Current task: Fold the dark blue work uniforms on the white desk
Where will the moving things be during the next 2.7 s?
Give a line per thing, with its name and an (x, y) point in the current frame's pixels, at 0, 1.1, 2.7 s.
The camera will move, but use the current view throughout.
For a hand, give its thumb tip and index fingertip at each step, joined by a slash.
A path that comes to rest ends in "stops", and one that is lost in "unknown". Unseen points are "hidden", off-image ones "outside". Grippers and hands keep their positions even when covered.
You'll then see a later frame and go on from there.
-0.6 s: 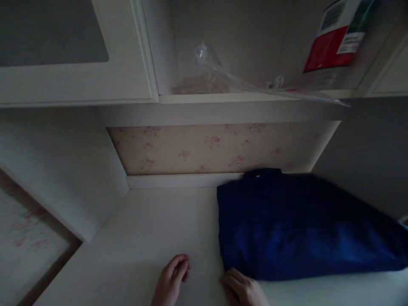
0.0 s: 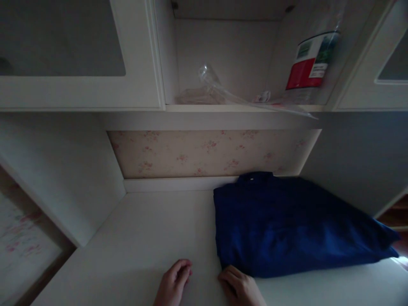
left hand: (191, 265)/(192, 267) (190, 266)/(192, 267) (177, 263)/(177, 259)
right hand: (222, 280)/(217, 285) (222, 280)/(217, 286) (398, 284)/(396, 290)

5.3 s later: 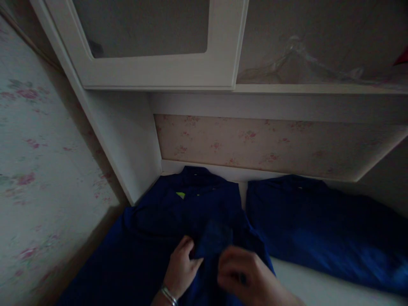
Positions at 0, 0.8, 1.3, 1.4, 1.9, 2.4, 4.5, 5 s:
dark blue work jacket: (319, 228) (319, 228) (319, 228) (319, 228) (319, 228) (373, 200) (343, 229) (343, 229)
dark blue work jacket with reflective stripes: (185, 238) (196, 240) stops
left hand: (197, 256)/(198, 250) (186, 248)/(186, 262) (189, 230)/(184, 212) (215, 246)/(213, 229) (261, 259)/(254, 235) (266, 260)/(260, 242) unknown
right hand: (213, 250)/(214, 260) (309, 266)/(302, 256) (363, 261)/(359, 251) (321, 246)/(313, 229) (324, 230)/(313, 224) (390, 184)/(375, 178) unknown

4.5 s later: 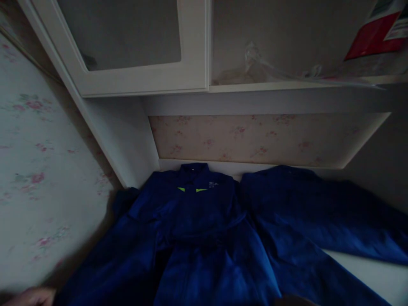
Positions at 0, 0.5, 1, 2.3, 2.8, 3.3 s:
dark blue work jacket: (316, 211) (316, 211) (316, 211) (316, 211) (316, 211) (337, 200)
dark blue work jacket with reflective stripes: (194, 238) (194, 238) (188, 229) (194, 219) stops

